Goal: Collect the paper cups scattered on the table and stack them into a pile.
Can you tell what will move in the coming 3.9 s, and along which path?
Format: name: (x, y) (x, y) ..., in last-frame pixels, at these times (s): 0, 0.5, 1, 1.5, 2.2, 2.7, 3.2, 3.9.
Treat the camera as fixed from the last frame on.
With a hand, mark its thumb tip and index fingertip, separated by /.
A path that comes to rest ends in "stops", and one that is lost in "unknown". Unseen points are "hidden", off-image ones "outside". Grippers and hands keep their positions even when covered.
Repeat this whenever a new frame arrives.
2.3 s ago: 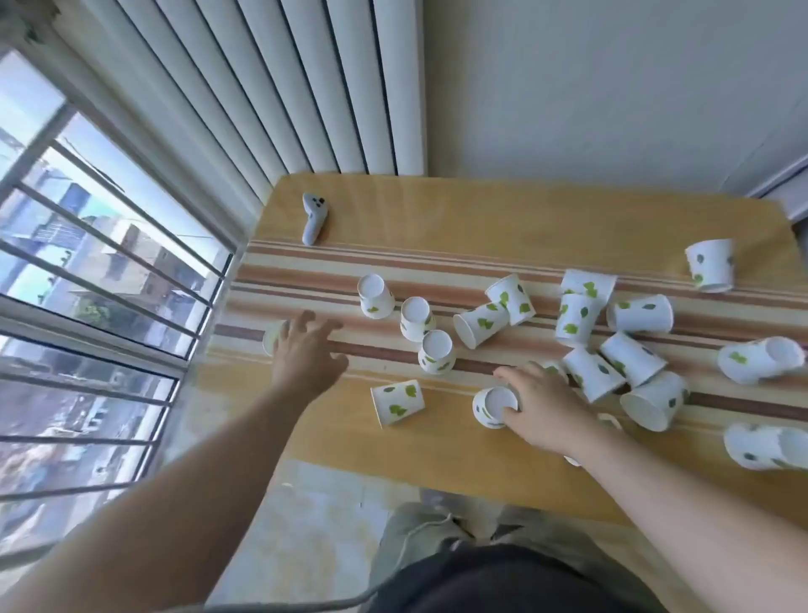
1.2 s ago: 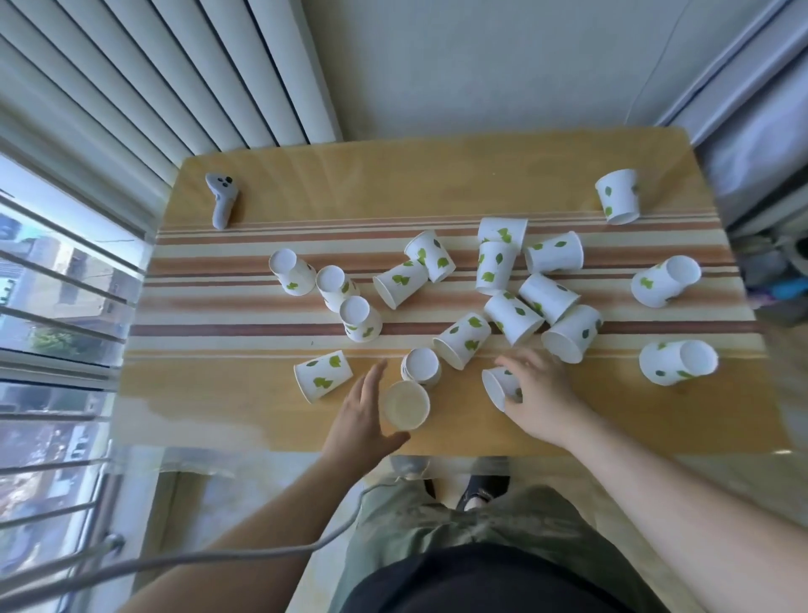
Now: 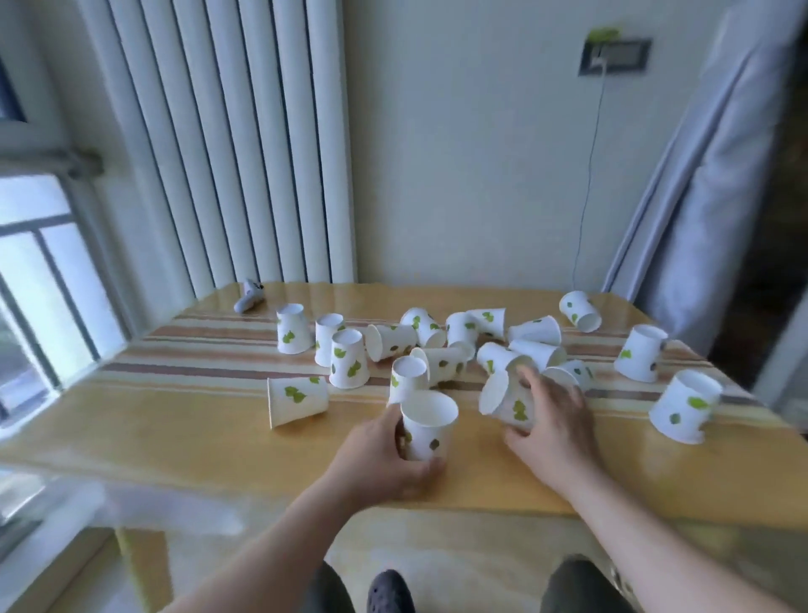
white paper cup with green leaves: (427, 426) (483, 403) (477, 400) (473, 388) (464, 381) (466, 388) (444, 386) (418, 382)
white paper cup with green leaves: (509, 398) (521, 339) (498, 337) (495, 326) (488, 331) hidden hidden hidden
white paper cup with green leaves: (408, 380) (408, 380) (408, 380) (403, 383) (409, 333) (457, 352) (436, 367) (413, 364)
white paper cup with green leaves: (297, 399) (297, 399) (297, 399) (297, 399) (297, 399) (297, 399) (297, 391) (381, 324)
left hand: (443, 457)/(422, 425) (507, 419)/(480, 388) (409, 409)/(413, 389) (417, 384)/(407, 356) (436, 353)/(415, 332) (461, 386)/(443, 339) (302, 417)/(295, 372) (384, 327)/(362, 299)
right hand: (505, 435)/(514, 379) (493, 394)/(521, 330) (464, 389)/(492, 336) (453, 401)/(468, 356) (451, 402)/(462, 354) (453, 401)/(464, 356) (435, 405)/(442, 360) (409, 399)/(418, 365)

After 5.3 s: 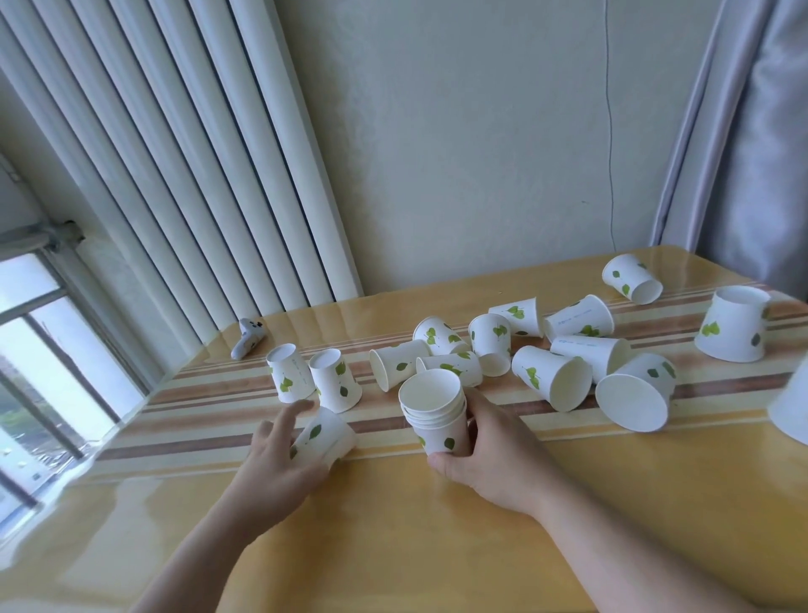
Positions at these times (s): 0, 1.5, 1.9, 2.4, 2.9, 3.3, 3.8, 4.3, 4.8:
white paper cup with green leaves: (322, 440) (423, 392) (421, 389) (421, 393) hidden hidden hidden hidden hidden
white paper cup with green leaves: (335, 379) (334, 379) (327, 396) (347, 378) (409, 372) (426, 379) (427, 380) (427, 381) hidden
white paper cup with green leaves: (290, 373) (290, 373) (290, 373) (290, 373) (290, 373) (289, 371) (301, 379) (353, 378) (392, 334)
left hand: (325, 472)/(323, 405) (346, 392)/(328, 364) (332, 406)/(308, 365) (355, 370)/(321, 350) (426, 391)/(401, 334) (314, 383)/(291, 349) (301, 378)/(271, 358) (364, 391)/(340, 342) (420, 343)/(371, 312)

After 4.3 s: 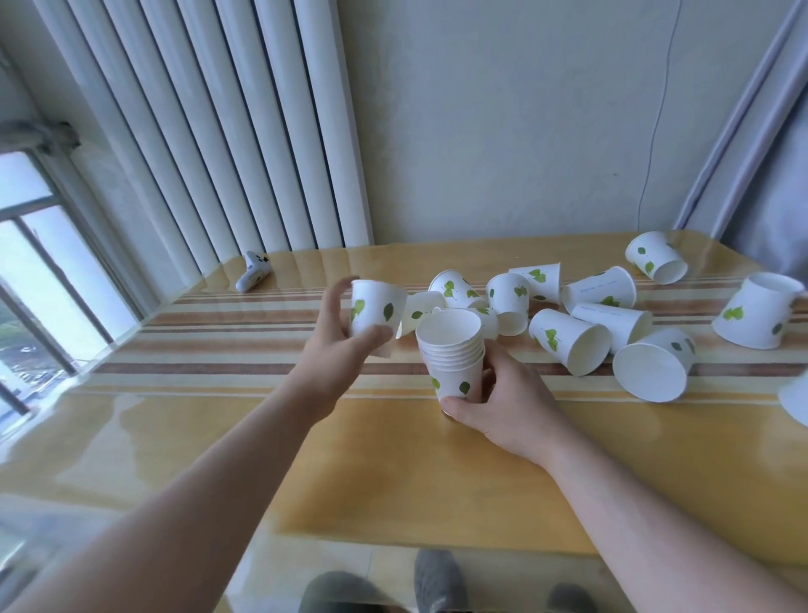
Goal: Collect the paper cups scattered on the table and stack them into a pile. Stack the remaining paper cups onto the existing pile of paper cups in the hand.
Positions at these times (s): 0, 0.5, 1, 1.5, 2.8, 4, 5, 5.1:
white paper cup with green leaves: (454, 372) (458, 374) (458, 378) (373, 334) (395, 352) (371, 327) (408, 340) (407, 341)
white paper cup with green leaves: (376, 316) (429, 272) (451, 319) (378, 308) hidden hidden hidden hidden
white paper cup with green leaves: (484, 320) (484, 320) (484, 320) (484, 320) (431, 317) (355, 301) hidden hidden
white paper cup with green leaves: (420, 310) (420, 310) (420, 310) (420, 310) (420, 310) (448, 286) (436, 320) (436, 321)
white paper cup with green leaves: (569, 340) (569, 340) (569, 340) (569, 340) (569, 340) (569, 340) (554, 336) (551, 336)
left hand: (387, 331)/(364, 278) (458, 284)/(406, 249) (469, 360)/(411, 285) (397, 364)/(380, 329) (398, 385)/(390, 326) (379, 363)/(364, 318) (400, 380)/(394, 321) (401, 380)/(394, 322)
right hand: (444, 403)/(457, 368) (446, 401)/(458, 362) (441, 403)/(458, 360) (489, 372)/(477, 326) (433, 338)/(477, 275) (452, 282)/(473, 264) (559, 362)/(563, 321) (564, 368)/(556, 319)

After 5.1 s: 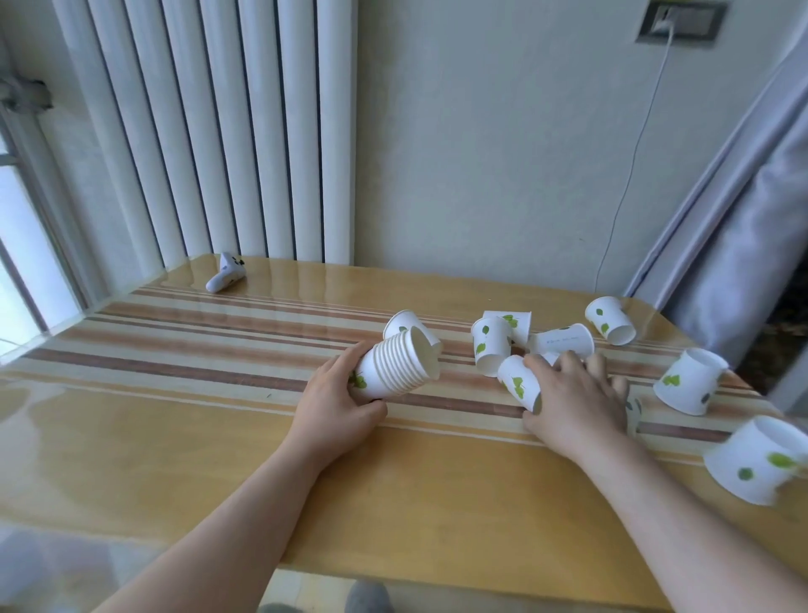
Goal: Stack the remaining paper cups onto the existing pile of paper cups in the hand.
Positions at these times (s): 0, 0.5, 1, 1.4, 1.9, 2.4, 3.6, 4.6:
white paper cup with green leaves: (388, 369) (387, 369) (381, 372) (371, 353) (361, 349) (383, 361) (437, 348) (434, 332)
white paper cup with green leaves: (523, 382) (476, 385) (454, 339) (400, 327) (370, 315) (409, 336) hidden hidden
white paper cup with green leaves: (408, 329) (408, 329) (408, 329) (408, 329) (405, 346) (476, 340) (477, 321) (455, 291)
left hand: (377, 406)/(378, 348) (377, 406)/(378, 347) (379, 406)/(382, 346) (369, 395)/(360, 340) (369, 386)/(349, 343) (382, 400)/(372, 345) (447, 393)/(436, 346) (454, 361)/(433, 335)
right hand: (529, 412)/(527, 366) (454, 396)/(473, 334) (441, 344)/(454, 323) (449, 375)/(446, 323) (405, 357)/(416, 329) (458, 363)/(472, 339) (522, 417)/(536, 361) (490, 394)/(516, 395)

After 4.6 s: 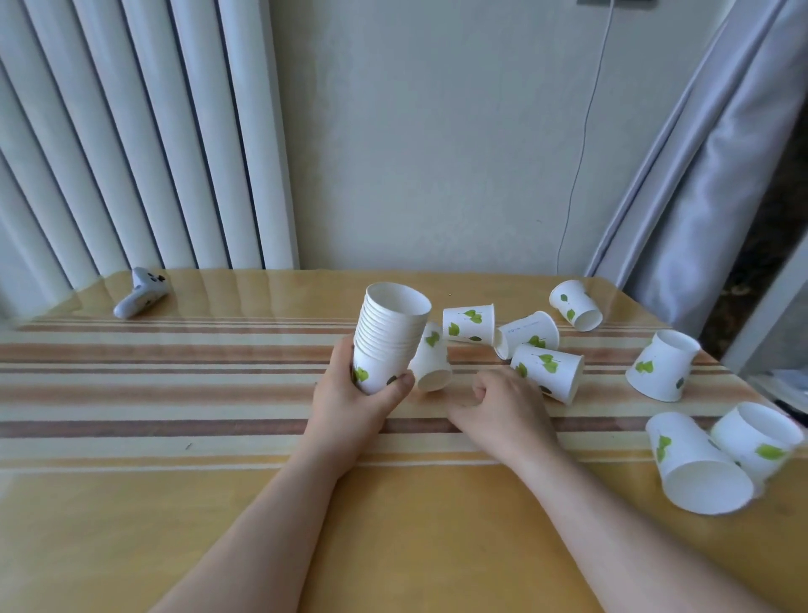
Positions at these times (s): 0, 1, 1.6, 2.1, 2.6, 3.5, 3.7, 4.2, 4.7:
white paper cup with green leaves: (384, 346) (421, 375) (431, 379) (419, 368) (417, 367) (424, 364) (422, 364) (424, 365) (426, 372)
white paper cup with green leaves: (396, 302) (468, 361) hidden hidden hidden hidden hidden hidden hidden
white paper cup with green leaves: (429, 358) (550, 327) (484, 359) (467, 343) (463, 340) hidden hidden hidden hidden
white paper cup with green leaves: (548, 372) hidden (548, 365) (547, 362) (533, 377) (477, 337) (475, 335) (474, 338) (480, 348)
white paper cup with green leaves: (528, 335) (528, 335) (528, 335) (528, 335) (528, 335) (528, 335) (527, 333) (558, 369) (551, 342)
left hand: (410, 378)/(383, 349) (419, 417)/(414, 363) (411, 423)/(418, 357) (403, 413)/(392, 360) (403, 413)/(392, 360) (407, 408)/(406, 356) (404, 407)/(405, 359) (406, 412)/(406, 359) (409, 416)/(412, 360)
right hand: (455, 408)/(483, 408) (528, 340)/(541, 324) (556, 378)/(573, 329) (543, 392)/(574, 341) (511, 396)/(544, 348) (547, 330)/(568, 314) (543, 335)/(545, 334) (547, 367)/(568, 356) (561, 328)/(563, 326)

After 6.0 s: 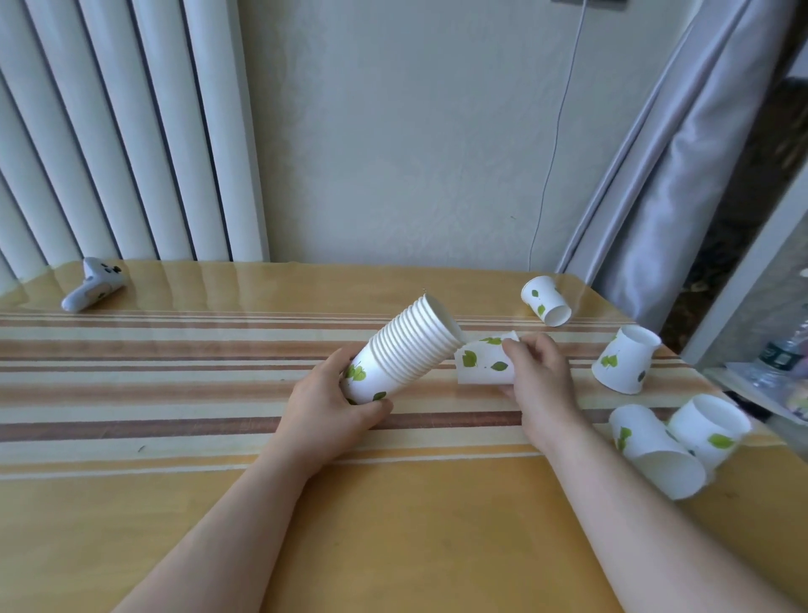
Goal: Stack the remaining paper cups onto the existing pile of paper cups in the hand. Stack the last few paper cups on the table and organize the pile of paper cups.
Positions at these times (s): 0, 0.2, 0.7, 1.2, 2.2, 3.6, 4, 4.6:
white paper cup with green leaves: (391, 356) (399, 364) (402, 373) (448, 375) (506, 403) (520, 396) (519, 395) (511, 380)
white paper cup with green leaves: (441, 321) (452, 336) hidden hidden hidden hidden hidden hidden
white paper cup with green leaves: (487, 360) (537, 326) (480, 342) (459, 330) hidden hidden hidden hidden
white paper cup with green leaves: (655, 450) (655, 450) (655, 450) (655, 450) (651, 387) (567, 359) (568, 359) hidden
white paper cup with green leaves: (707, 432) (707, 432) (707, 432) (707, 432) hidden (653, 415) (678, 330) (561, 329)
left hand: (384, 405)/(375, 361) (385, 412)/(381, 355) (384, 418)/(387, 358) (455, 445)/(434, 395) (494, 447)/(483, 377) (506, 446)/(487, 384) (506, 446)/(487, 385) (503, 437)/(482, 387)
right hand: (503, 340)/(511, 358) (572, 303)/(574, 313) (507, 321)/(533, 290) (532, 439)/(518, 405) (690, 398)/(706, 344) (627, 439)/(648, 372) (634, 358)/(702, 303) (662, 375)/(685, 327)

